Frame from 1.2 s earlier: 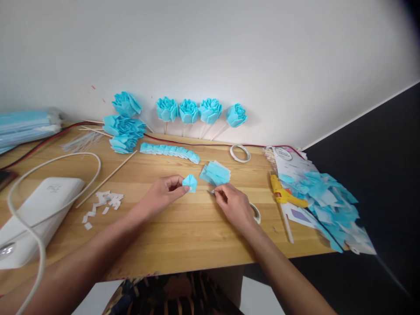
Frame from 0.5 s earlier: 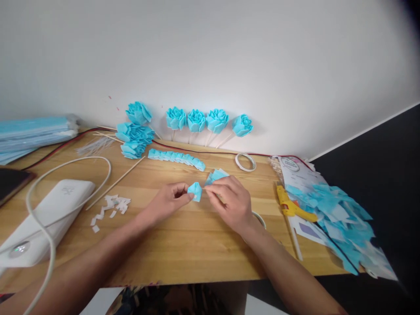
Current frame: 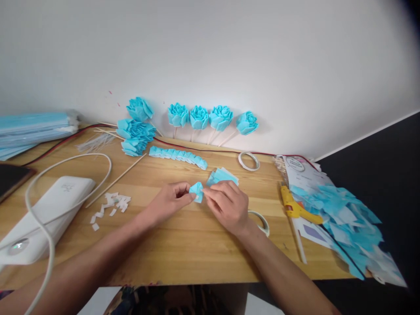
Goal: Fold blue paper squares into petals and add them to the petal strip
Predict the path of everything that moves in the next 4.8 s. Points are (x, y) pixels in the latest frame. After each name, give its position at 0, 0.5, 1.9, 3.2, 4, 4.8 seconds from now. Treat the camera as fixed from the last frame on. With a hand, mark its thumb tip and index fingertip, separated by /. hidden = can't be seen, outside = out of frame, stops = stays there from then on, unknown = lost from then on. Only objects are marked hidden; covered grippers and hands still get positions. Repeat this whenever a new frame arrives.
white-handled scissors: (261, 221) (261, 221) (261, 221) (261, 221) (243, 222) (262, 187)
right hand: (209, 193)/(203, 192) (207, 193)/(201, 193) (209, 189)/(206, 176) (209, 190)/(205, 175) (254, 234)/(243, 220) (218, 185)/(210, 182)

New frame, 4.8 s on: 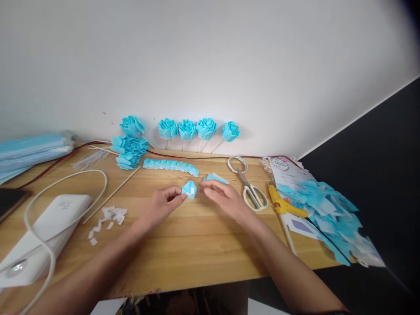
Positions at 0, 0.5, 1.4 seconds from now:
right hand: (208, 190)/(201, 188) (189, 197)/(196, 201) (196, 187)/(197, 202)

